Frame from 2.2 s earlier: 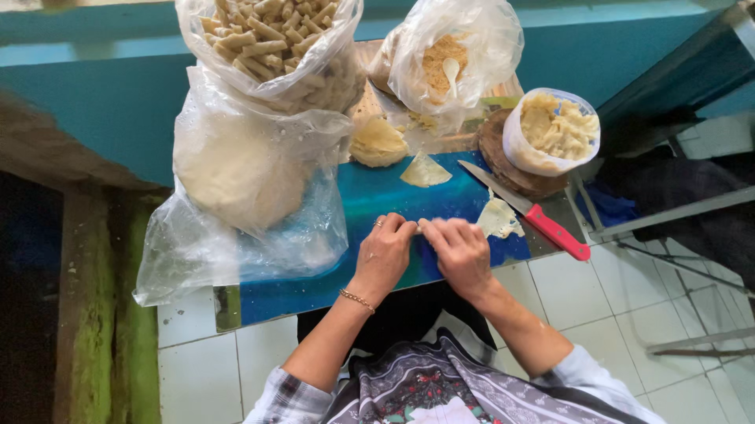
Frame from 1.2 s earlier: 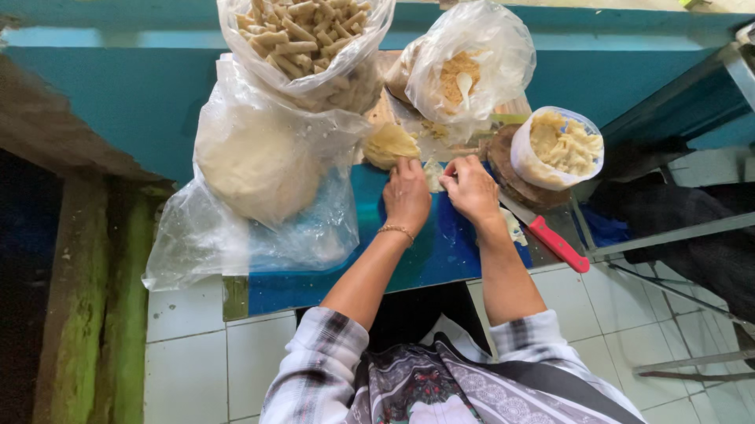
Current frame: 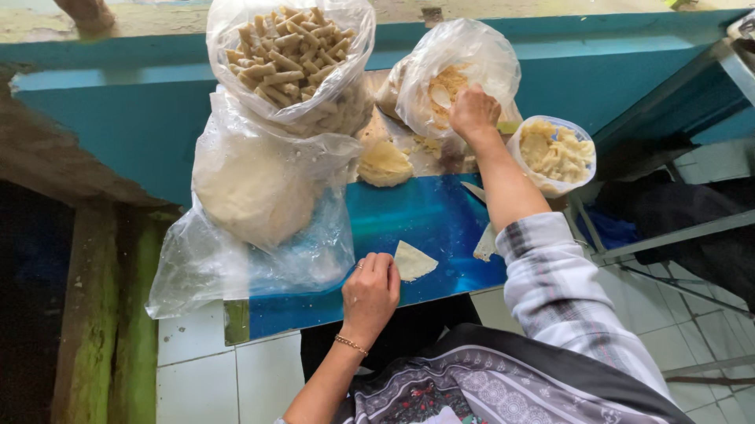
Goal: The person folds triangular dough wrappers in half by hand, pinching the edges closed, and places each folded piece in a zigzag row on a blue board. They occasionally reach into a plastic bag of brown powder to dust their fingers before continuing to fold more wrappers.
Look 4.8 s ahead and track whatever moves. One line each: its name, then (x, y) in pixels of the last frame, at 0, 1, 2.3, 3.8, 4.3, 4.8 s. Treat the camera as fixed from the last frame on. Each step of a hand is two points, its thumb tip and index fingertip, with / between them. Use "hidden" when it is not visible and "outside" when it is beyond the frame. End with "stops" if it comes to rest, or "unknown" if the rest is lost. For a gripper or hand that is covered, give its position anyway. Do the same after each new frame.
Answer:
white plastic spoon: (444, 97) (444, 173) (436, 208) (438, 100) stops
left hand: (392, 263)/(389, 267) (390, 264)/(390, 255) (385, 282)/(386, 268) (390, 267)/(378, 259) (388, 268)/(380, 267) (402, 267)/(396, 265)
right hand: (449, 105)/(458, 102) (470, 176)/(460, 169) (463, 212)/(456, 207) (420, 269)/(420, 257) (420, 277)/(407, 267) (419, 276)/(410, 268)

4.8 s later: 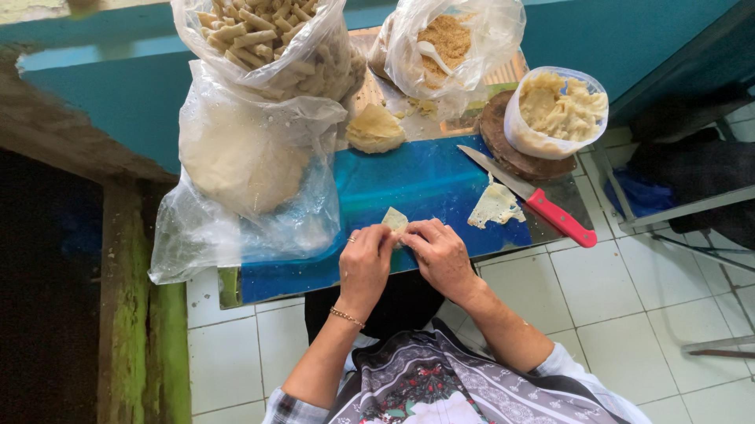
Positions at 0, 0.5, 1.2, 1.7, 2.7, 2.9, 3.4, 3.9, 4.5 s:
triangular dough wrapper: (395, 224) (396, 218) (399, 223) (401, 228) (405, 218) (398, 204) hidden hidden hidden
torn triangular dough wrapper: (495, 205) (495, 205) (495, 205) (495, 205) (495, 205) (492, 204) (406, 218) (406, 223) (423, 219)
small dough wrapper scrap: hidden hidden hidden hidden hidden hidden (499, 191) (499, 191) (470, 199)
left hand: (393, 235)/(387, 234) (391, 230)/(387, 230) (396, 236)/(393, 233) (392, 231)/(389, 229) (394, 223)/(392, 223) (394, 210)/(387, 212) (215, 33)/(216, 39) (378, 217)/(387, 203) (413, 220)/(421, 207)
right hand: (412, 245)/(401, 236) (401, 234)/(402, 227) (402, 234)/(404, 230) (401, 242)/(403, 235) (443, 223)/(450, 198) (477, 223)/(484, 219) (410, 245)/(399, 231) (432, 224)/(429, 213) (480, 202)/(476, 190)

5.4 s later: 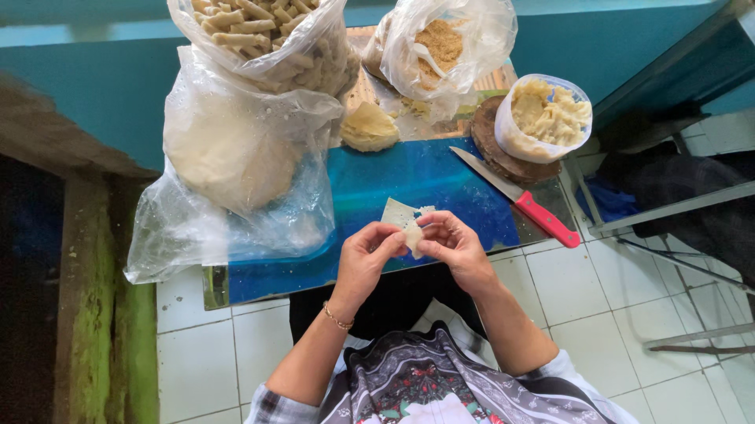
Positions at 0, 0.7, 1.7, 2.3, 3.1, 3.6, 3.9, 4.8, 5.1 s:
left hand: (401, 235)/(404, 233) (390, 242)/(393, 230) (392, 240)/(391, 236) (389, 242)/(388, 237) (401, 231)/(405, 224) (415, 225)/(411, 224) (408, 236)/(409, 231) (380, 241)/(382, 234) (380, 246)/(387, 224)
right hand: (421, 243)/(421, 221) (403, 228)/(397, 220) (422, 211)/(415, 208) (427, 218)/(430, 213) (436, 216)/(424, 214) (441, 222)/(427, 219) (518, 184)/(510, 174) (535, 146)/(541, 133) (420, 200)/(397, 192)

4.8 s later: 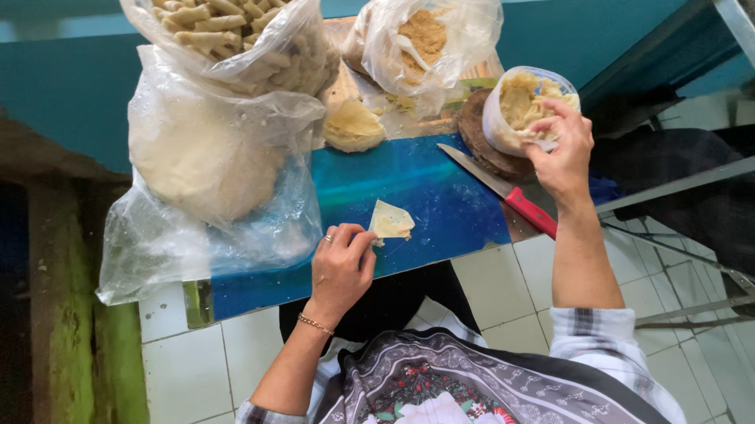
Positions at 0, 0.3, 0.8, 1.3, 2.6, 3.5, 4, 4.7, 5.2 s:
white plastic spoon: (412, 51) (412, 51) (412, 51) (412, 51) hidden hidden (434, 49) (400, 221) (398, 224)
right hand: (524, 141)/(530, 127) (409, 201)/(385, 194) (413, 186)/(384, 183) (427, 169)/(399, 150) (411, 45)/(414, 46) (445, 67)/(445, 66) (449, 44)/(449, 41) (423, 217)/(411, 210) (422, 226)/(410, 214)

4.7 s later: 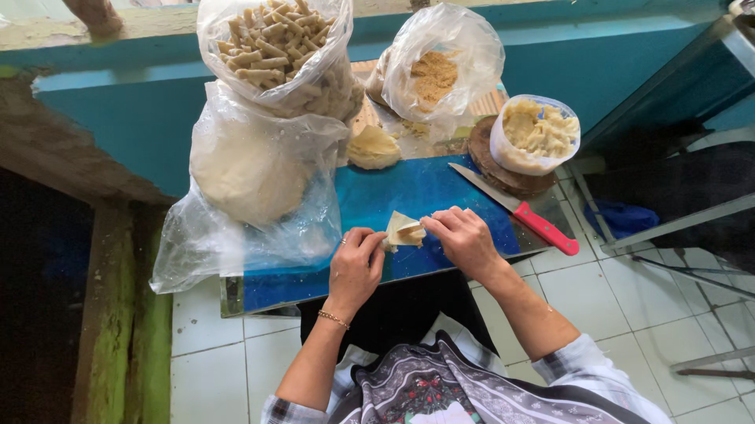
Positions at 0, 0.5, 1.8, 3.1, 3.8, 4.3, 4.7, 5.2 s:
white plastic spoon: (413, 230) (411, 231) (423, 79) stops
left hand: (380, 245)/(383, 235) (381, 250)/(383, 238) (392, 236)/(385, 239) (397, 233)/(404, 229) (398, 228)/(398, 225) (403, 246)/(402, 242) (396, 235)/(395, 236) (396, 233)/(394, 234)
right hand: (435, 228)/(424, 220) (434, 235)/(422, 223) (417, 235)/(420, 230) (419, 240)/(412, 226) (414, 229)/(412, 224) (410, 240)/(415, 237) (406, 244)/(408, 238) (408, 246)/(410, 238)

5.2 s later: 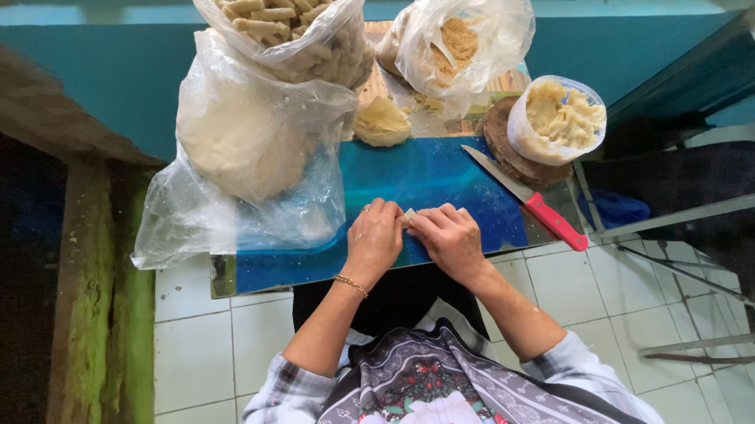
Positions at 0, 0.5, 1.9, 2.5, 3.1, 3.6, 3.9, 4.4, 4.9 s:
small stack of triangular wrappers: hidden hidden (412, 90) (392, 184) (397, 204) (383, 219) (382, 218) (388, 218) (393, 217)
triangular dough wrapper: hidden hidden hidden hidden hidden (427, 188) (412, 160) stops
left hand: (400, 216)/(398, 218) (387, 210)/(390, 198) (385, 130)/(380, 113) (396, 195)/(403, 185) (394, 212)/(401, 207) (368, 218)/(376, 217) (375, 220)/(380, 218) (384, 220)/(386, 216) (390, 224)/(389, 216)
right hand: (412, 231)/(415, 222) (411, 224)/(411, 204) (423, 84)/(427, 82) (407, 203)/(407, 192) (413, 221)/(418, 207) (447, 182)/(438, 180) (414, 176)/(418, 168) (419, 170)/(417, 162) (409, 219)/(404, 215)

